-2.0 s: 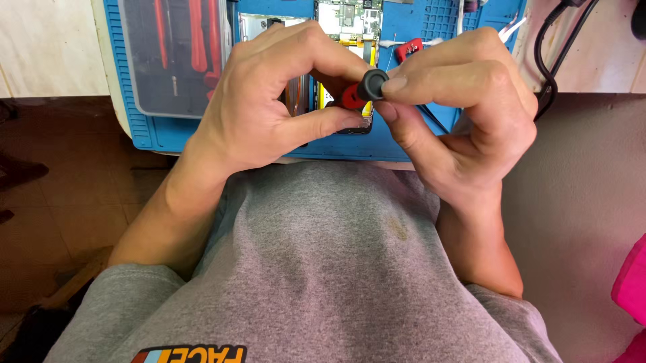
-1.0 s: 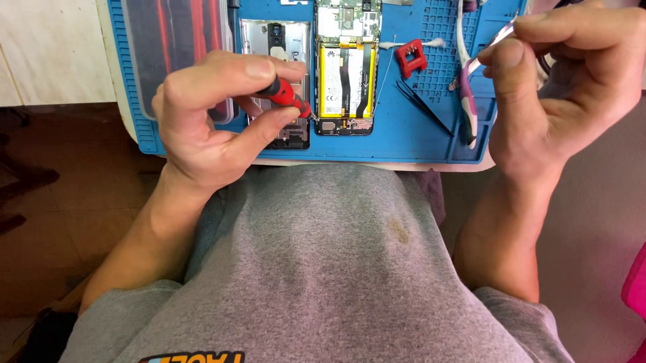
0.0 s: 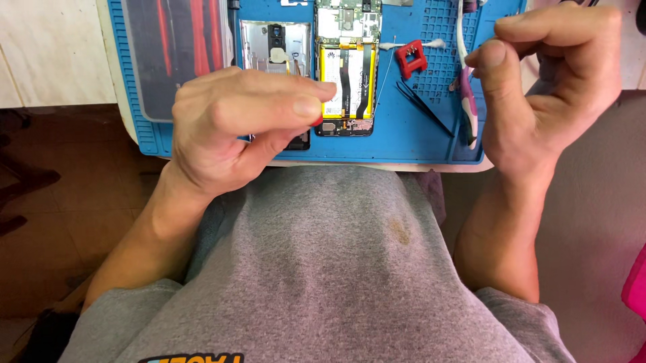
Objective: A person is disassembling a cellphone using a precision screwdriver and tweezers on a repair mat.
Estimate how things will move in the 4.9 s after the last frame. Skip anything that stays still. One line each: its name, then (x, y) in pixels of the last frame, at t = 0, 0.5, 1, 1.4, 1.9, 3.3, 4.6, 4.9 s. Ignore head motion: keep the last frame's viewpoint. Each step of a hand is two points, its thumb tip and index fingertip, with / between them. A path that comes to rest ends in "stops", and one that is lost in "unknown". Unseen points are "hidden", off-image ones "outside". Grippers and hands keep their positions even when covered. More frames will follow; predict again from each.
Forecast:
red and black precision screwdriver: (316, 120) (319, 120) (311, 113) (302, 108) (297, 109) (296, 111) (299, 116) (308, 108)
black curved tweezers: (424, 108) (424, 108) (424, 108) (424, 108) (422, 108) (462, 103) (461, 93) (453, 98)
left hand: (308, 114)/(302, 107) (319, 112)/(308, 107) (317, 122)/(297, 108) (313, 126)/(273, 98) (319, 119)/(279, 107) (309, 123)/(269, 103) (306, 128)/(275, 110) (307, 111)/(285, 100)
right hand: (492, 38)/(516, 33) (465, 46)/(480, 46) (470, 44)/(488, 44) (430, 124)/(442, 96) (424, 119)/(435, 107) (477, 117)/(484, 103) (475, 108)/(487, 137) (452, 111)/(484, 135)

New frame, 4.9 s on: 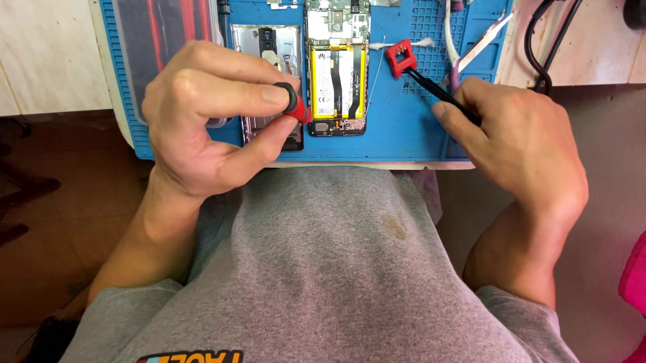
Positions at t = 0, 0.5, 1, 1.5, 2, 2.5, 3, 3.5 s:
red and black precision screwdriver: (295, 106) (292, 105) (291, 101) (290, 106) (287, 118) (301, 115) (301, 110) (232, 61)
black curved tweezers: (441, 94) (439, 94) (437, 94) (455, 101) stops
left hand: (295, 108)/(271, 99) (299, 118)/(267, 100) (296, 109)/(264, 90) (301, 112)/(267, 104) (306, 129)/(274, 115) (306, 122)/(274, 109) (310, 122)/(274, 102) (209, 60)/(117, 6)
right hand: (443, 108)/(475, 131) (438, 108)/(473, 132) (439, 110)/(474, 133) (456, 113)/(492, 136) (457, 113)/(490, 135) (454, 111)/(487, 132) (453, 110)/(484, 130) (454, 108)/(468, 114)

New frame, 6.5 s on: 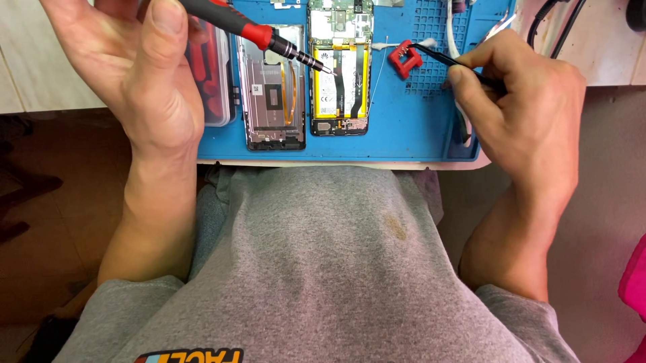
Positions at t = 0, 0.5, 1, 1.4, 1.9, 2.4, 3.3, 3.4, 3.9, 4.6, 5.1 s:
red and black precision screwdriver: hidden hidden (240, 29) (291, 102) (299, 105) (300, 106) (341, 126) (333, 127) (328, 133) (318, 128) (344, 125)
black curved tweezers: (452, 64) (446, 68) (447, 86) (437, 97) stops
right hand: (460, 73)/(469, 77) (451, 75)/(460, 76) (448, 94)/(454, 94) (446, 108)/(449, 106) (444, 106)/(447, 104) stops

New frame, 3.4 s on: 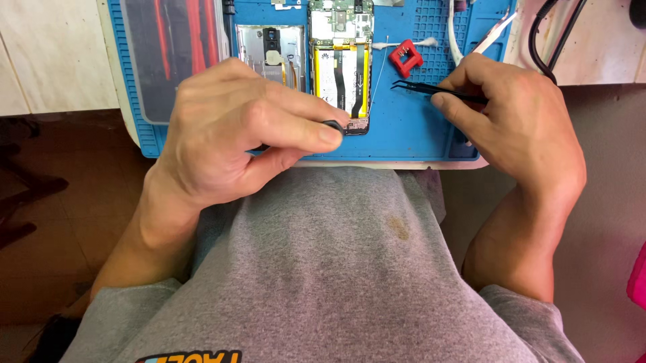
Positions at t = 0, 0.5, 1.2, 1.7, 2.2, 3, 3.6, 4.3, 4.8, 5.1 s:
red and black precision screwdriver: (331, 126) (326, 132) (316, 127) (342, 124) (311, 119) (305, 123) (307, 120) (309, 127) (310, 133) (310, 137)
black curved tweezers: (437, 92) (438, 92) (438, 91) (439, 92) (438, 92) (437, 92) (438, 92) (437, 103) (424, 93) (398, 118)
left hand: (319, 135)/(328, 135) (326, 140)/(317, 135) (331, 140)/(312, 133) (320, 142)/(337, 135) (324, 133)/(314, 126) (314, 133)/(287, 123) (316, 125)/(295, 108) (317, 135)/(307, 130) (314, 145)/(312, 137) (326, 149)/(301, 140)
right hand: (444, 102)/(448, 100) (446, 101)/(448, 100) (447, 102)/(450, 101) (447, 102)/(451, 99) (445, 102)/(448, 99) (445, 102)/(449, 99) (444, 102)/(448, 101) (442, 116)/(450, 117) (436, 105)/(440, 112) (401, 128)/(407, 134)

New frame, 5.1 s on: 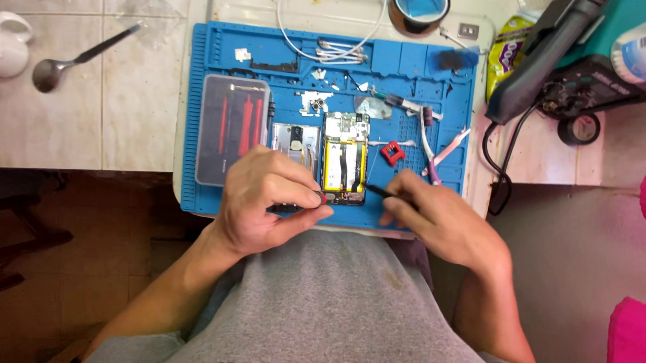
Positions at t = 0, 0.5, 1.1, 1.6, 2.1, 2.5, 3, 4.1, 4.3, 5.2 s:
red and black precision screwdriver: (321, 198) (318, 192) (318, 190) (323, 191) (320, 197) (284, 152) (275, 123) stops
black curved tweezers: (386, 194) (358, 210) (355, 211) (356, 213) (387, 193) (403, 178) (403, 170) (392, 168) (392, 168) (425, 161)
left hand: (331, 207)/(314, 199) (327, 197)/(309, 190) (324, 193)/(308, 185) (317, 189)/(315, 190) (329, 204)/(312, 197) (263, 149)/(224, 136) (237, 116)/(213, 106) stops
right hand: (388, 201)/(393, 206) (364, 220)/(379, 220) (358, 221)/(369, 218) (362, 222)/(376, 222) (391, 203)/(398, 204) (408, 191)/(413, 191) (411, 178)/(415, 181) (400, 176)/(407, 178) (399, 176)/(406, 178) (435, 168)/(441, 174)

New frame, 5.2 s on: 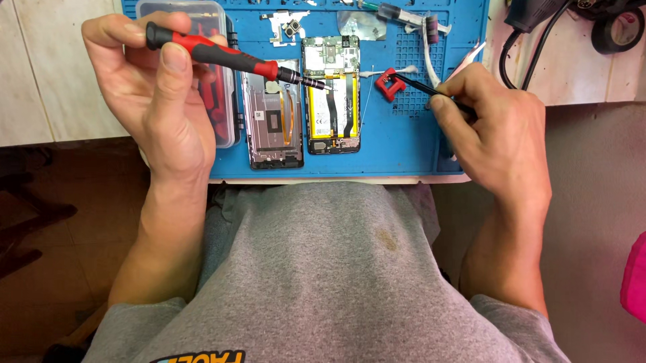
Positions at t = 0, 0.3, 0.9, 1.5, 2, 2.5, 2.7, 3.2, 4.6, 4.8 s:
red and black precision screwdriver: (233, 59) (236, 61) (239, 63) (240, 62) (241, 64) (260, 86) (271, 97) (353, 125) (447, 111) (453, 113)
black curved tweezers: (430, 92) (427, 93) (424, 95) (430, 90) (417, 118) (409, 124) (393, 118) stops
left hand: (177, 51)/(141, 45) (179, 50)/(144, 45) (185, 52)/(148, 43) (185, 49)/(149, 41) (187, 50)/(153, 40) (219, 64)/(180, 46) (236, 75)/(197, 54) (345, 118)/(313, 92) (326, 167)/(344, 74) (332, 147)/(324, 51)
right hand: (442, 100)/(450, 106) (436, 101)/(447, 106) (436, 101)/(446, 107) (439, 100)/(451, 102) (423, 122)/(445, 131) (435, 124)/(445, 132) (435, 119)/(444, 122) (359, 155)/(370, 134) (401, 113)/(408, 113) (408, 112)/(412, 107)

